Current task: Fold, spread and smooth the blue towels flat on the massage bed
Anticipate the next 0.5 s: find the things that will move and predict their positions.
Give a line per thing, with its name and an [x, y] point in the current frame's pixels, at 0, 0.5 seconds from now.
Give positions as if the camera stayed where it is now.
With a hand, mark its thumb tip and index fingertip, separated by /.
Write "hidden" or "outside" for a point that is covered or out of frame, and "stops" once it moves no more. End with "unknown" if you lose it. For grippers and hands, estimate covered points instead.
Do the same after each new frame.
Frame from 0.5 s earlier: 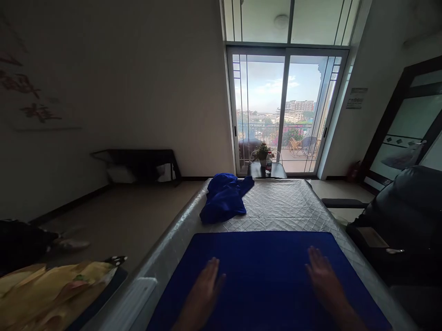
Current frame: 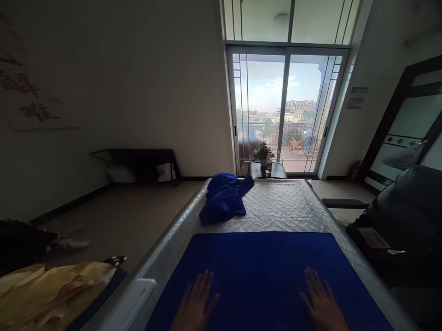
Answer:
left hand: [210, 299]/[215, 279] [183, 309]/[199, 294]
right hand: [302, 296]/[301, 276] [341, 284]/[341, 269]

